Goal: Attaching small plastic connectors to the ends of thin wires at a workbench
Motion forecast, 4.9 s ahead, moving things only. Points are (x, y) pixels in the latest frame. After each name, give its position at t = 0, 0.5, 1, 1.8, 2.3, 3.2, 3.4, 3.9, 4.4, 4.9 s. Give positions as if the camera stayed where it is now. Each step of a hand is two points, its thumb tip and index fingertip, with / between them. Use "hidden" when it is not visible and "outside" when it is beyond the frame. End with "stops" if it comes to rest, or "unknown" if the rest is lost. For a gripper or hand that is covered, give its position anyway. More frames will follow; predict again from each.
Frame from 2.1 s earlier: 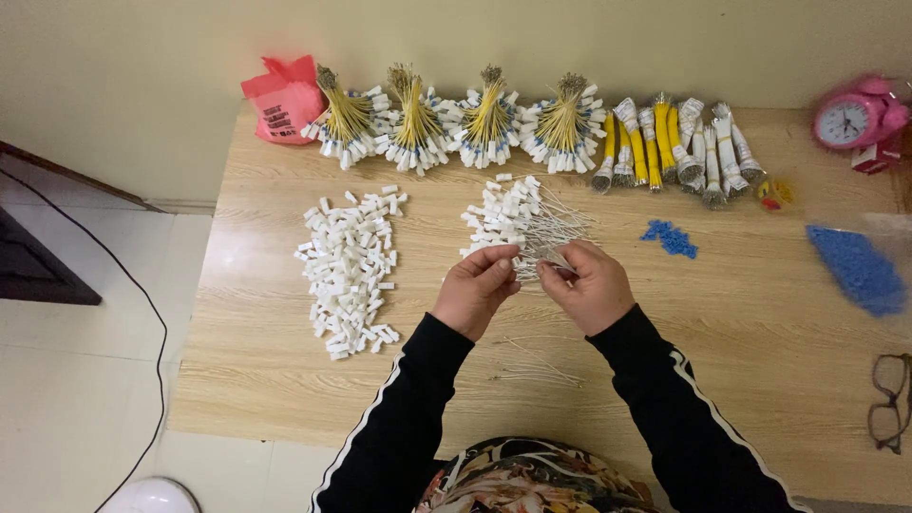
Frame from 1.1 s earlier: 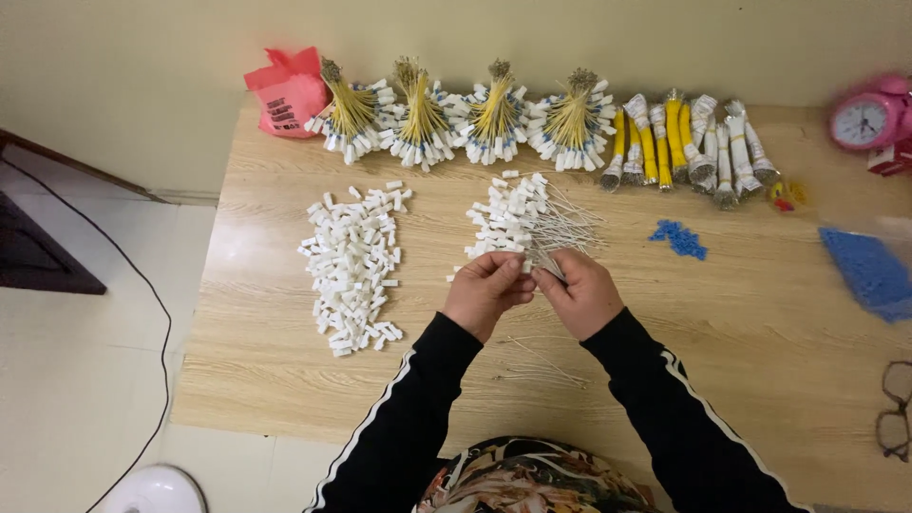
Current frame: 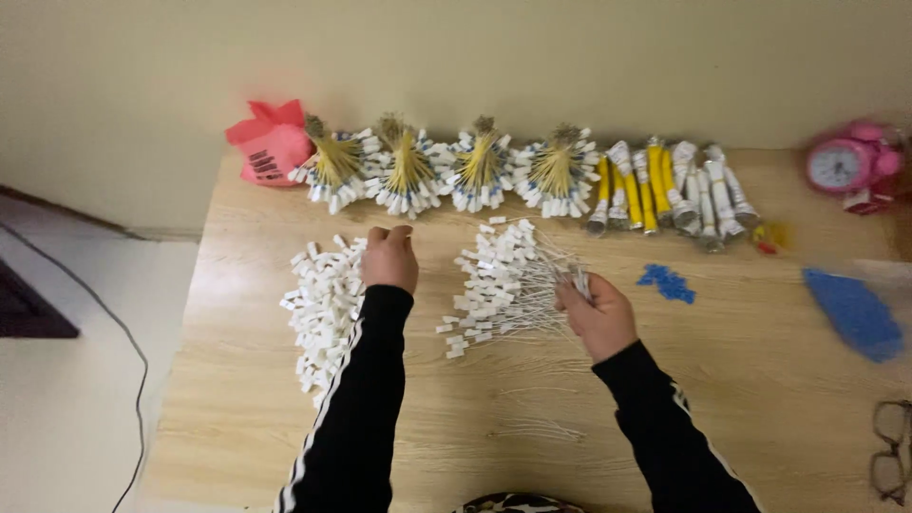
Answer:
bunch of thin white wires: (580, 282) (565, 291) (570, 292) (561, 305) (565, 306) (555, 300) (554, 297) (626, 271) (593, 257) (575, 262)
small white plastic connector: hidden hidden hidden (513, 296) (521, 310) (520, 298) (522, 296) (483, 270) hidden hidden
left hand: (407, 242)/(409, 232) (531, 289)/(533, 283) (529, 297)/(532, 292) (513, 299)/(512, 284) (514, 306)/(516, 292) (508, 298)/(507, 287) (512, 296)/(511, 284) (488, 270)/(483, 262) (409, 249)/(401, 240) (446, 234)/(444, 233)
right hand: (561, 286)/(562, 293) (551, 294)/(549, 305) (559, 294)/(554, 310) (539, 312)/(548, 321) (537, 310)/(547, 317) (542, 308)/(547, 311) (540, 304)/(545, 309) (600, 258)/(588, 261) (575, 255)/(571, 256) (550, 269)/(553, 266)

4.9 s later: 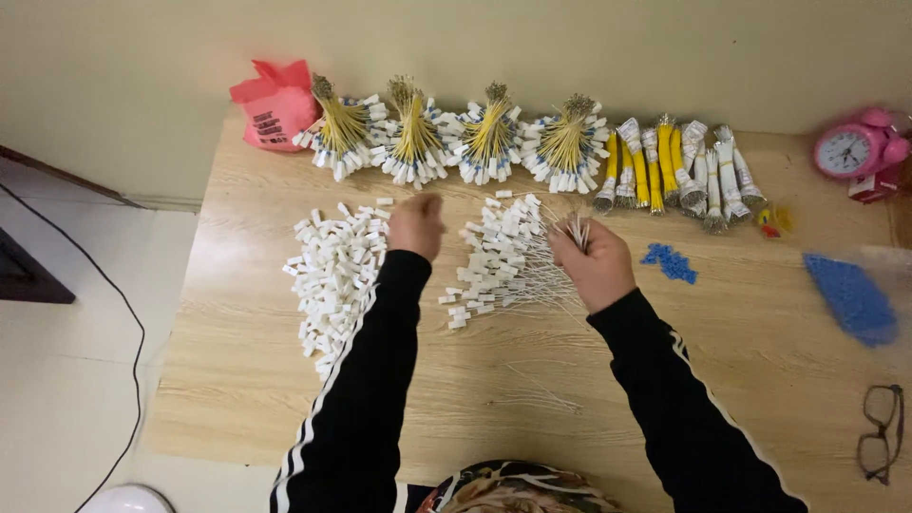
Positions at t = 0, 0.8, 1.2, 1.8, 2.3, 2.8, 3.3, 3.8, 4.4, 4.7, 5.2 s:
bunch of thin white wires: (579, 234) (570, 263) (567, 263) (564, 260) (562, 259) (559, 259) (553, 250) (638, 210) (569, 229) (553, 246) (555, 256)
small white plastic connector: hidden (527, 268) (513, 254) (509, 256) (513, 255) (523, 257) (527, 252) (477, 230) hidden hidden hidden
left hand: (449, 204)/(447, 204) (519, 261)/(524, 251) (500, 249)/(507, 239) (515, 265)/(512, 235) (503, 261)/(511, 244) (514, 262)/(519, 247) (517, 254)/(520, 243) (486, 235)/(485, 221) (412, 209)/(413, 198) (498, 241)/(510, 236) (517, 259)/(522, 255)
right hand: (553, 240)/(557, 236) (545, 269)/(548, 263) (542, 268)/(547, 266) (546, 263)/(553, 264) (542, 271)/(550, 264) (541, 270)/(546, 261) (543, 257)/(543, 259) (621, 207)/(602, 209) (553, 233)/(552, 234) (537, 254)/(540, 266) (544, 262)/(545, 278)

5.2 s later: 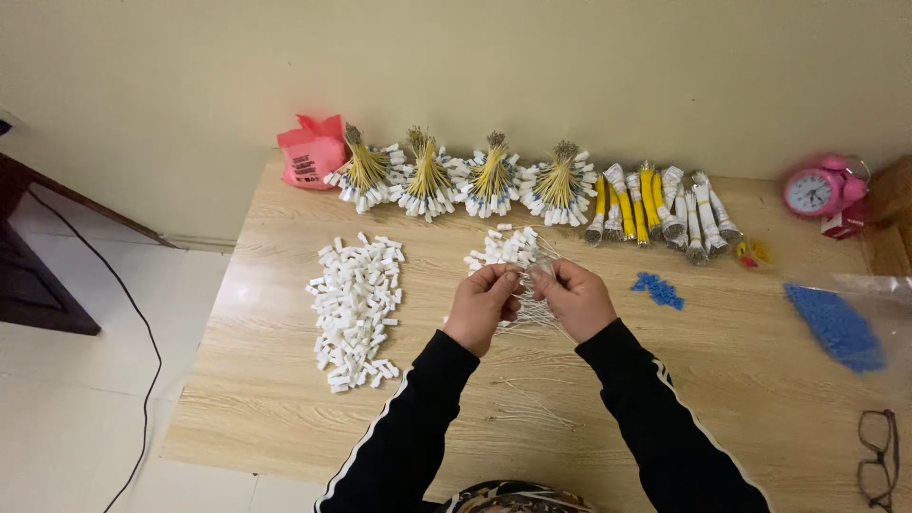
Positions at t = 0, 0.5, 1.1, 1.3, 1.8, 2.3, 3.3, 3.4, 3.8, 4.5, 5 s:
bunch of thin white wires: (546, 269) (552, 267) (549, 273) (551, 271) (551, 262) (542, 264) (582, 250) (579, 249) (555, 262) (549, 263) (552, 275)
left hand: (513, 275)/(518, 273) (513, 279)/(518, 280) (498, 271)/(510, 261) (498, 271)/(510, 262) (505, 270)/(510, 264) (507, 274)/(509, 267) (402, 267)/(399, 262) (405, 268)/(401, 265) (440, 244)/(433, 243) (507, 276)/(512, 275) (488, 268)/(502, 266)
right hand: (536, 274)/(538, 289) (540, 268)/(536, 281) (535, 282)/(535, 281) (539, 279)/(543, 287) (534, 270)/(539, 279) (532, 270)/(538, 280) (577, 254)/(571, 269) (575, 253)/(566, 262) (544, 266)/(547, 277) (543, 268)/(536, 279) (531, 279)/(533, 274)

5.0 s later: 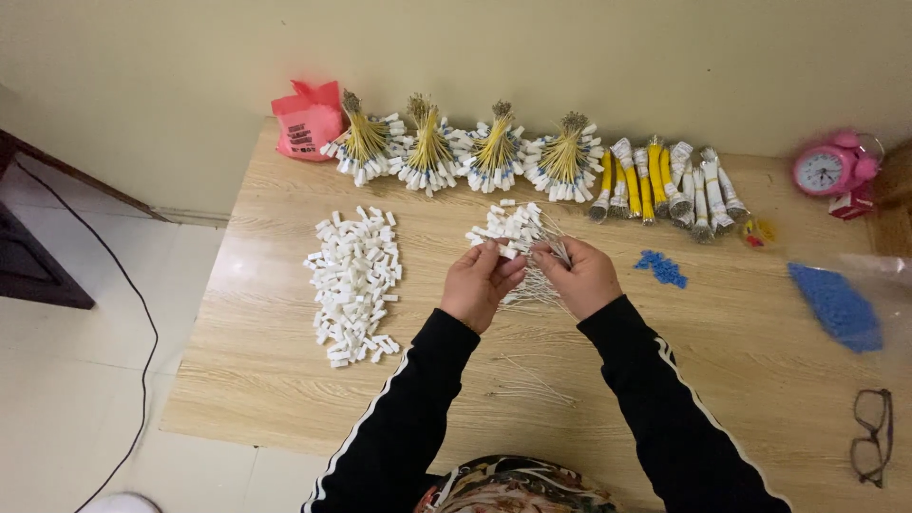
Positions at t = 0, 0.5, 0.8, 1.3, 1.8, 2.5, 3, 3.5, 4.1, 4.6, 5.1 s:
bunch of thin white wires: (557, 251) (556, 246) (554, 245) (548, 238) (544, 251) (575, 240) (563, 254) (560, 254) (567, 234) (554, 247) (564, 242)
left hand: (492, 244)/(505, 242) (494, 240)/(508, 243) (498, 240)/(511, 244) (498, 239)/(508, 245) (506, 246)/(506, 251) (404, 275)/(399, 272) (408, 279)/(406, 276) (519, 248)/(519, 245) (513, 242)/(517, 248) (516, 243)/(516, 243) (500, 235)/(505, 217)
right hand: (536, 255)/(538, 250) (536, 248)/(538, 253) (540, 243)/(542, 253) (538, 245)/(539, 260) (534, 251)/(530, 263) (562, 235)/(558, 252) (550, 247)/(544, 268) (540, 261)/(541, 258) (557, 234)/(553, 246) (533, 251)/(536, 249) (541, 247)/(545, 243)

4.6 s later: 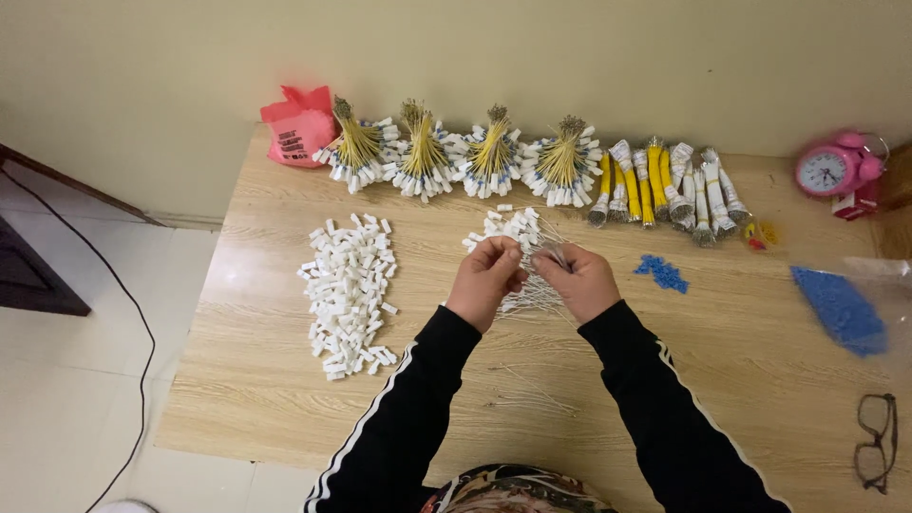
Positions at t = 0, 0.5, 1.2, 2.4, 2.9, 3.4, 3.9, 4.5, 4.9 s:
bunch of thin white wires: (556, 256) (565, 253) (553, 257) (548, 258) (551, 253) (598, 243) (583, 246) (544, 256) (544, 254)
small white plastic connector: hidden (503, 241) (511, 243) (519, 250) (522, 251) hidden hidden hidden hidden
left hand: (516, 252)/(517, 252) (500, 245)/(504, 226) (503, 241)/(502, 232) (512, 247)/(508, 240) (511, 246)/(511, 240) (504, 250)/(499, 244) (393, 305)/(397, 301) (504, 257)/(506, 242) (524, 256)/(525, 250)
right hand: (534, 261)/(537, 259) (542, 258)/(547, 254) (533, 259)/(539, 251) (534, 262)/(532, 255) (536, 258)/(544, 265) (585, 237)/(574, 239) (570, 245)/(571, 267) (535, 258)/(538, 274) (538, 255)/(536, 265)

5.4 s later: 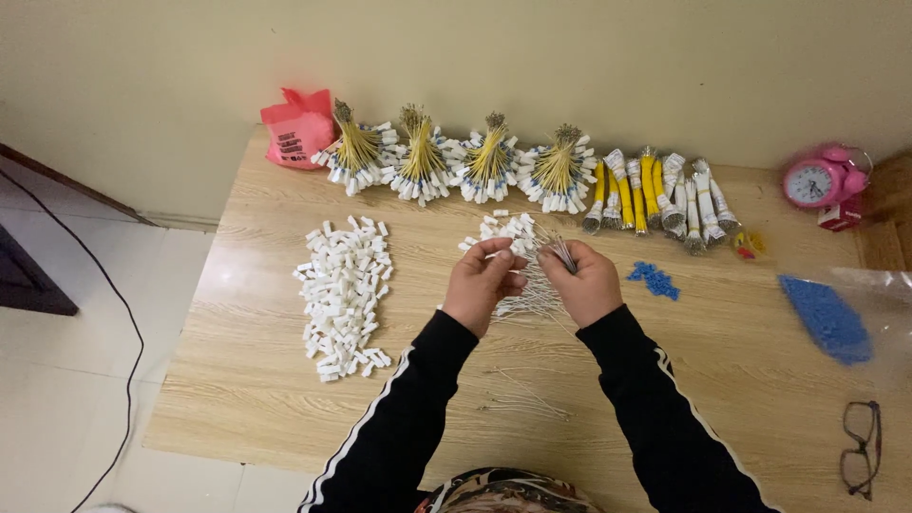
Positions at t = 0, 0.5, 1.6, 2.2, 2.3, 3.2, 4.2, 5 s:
bunch of thin white wires: (561, 252) (559, 255) (548, 258) (605, 232) (610, 236) (554, 262) stops
small white plastic connector: (516, 249) (512, 250) (517, 256) (468, 262) hidden hidden hidden hidden
left hand: (507, 254)/(512, 243) (498, 253)/(511, 241) (504, 248)/(514, 250) (460, 259)/(456, 253) (435, 264)/(428, 252) (514, 259)/(516, 257) (512, 256)/(517, 254) (503, 254)/(510, 244)
right hand: (543, 256)/(545, 256) (540, 257)/(544, 251) (539, 260)/(537, 265) (593, 236)/(583, 236) (599, 239)/(592, 237) (538, 268)/(538, 268) (533, 268)/(534, 265) (534, 264)/(540, 257)

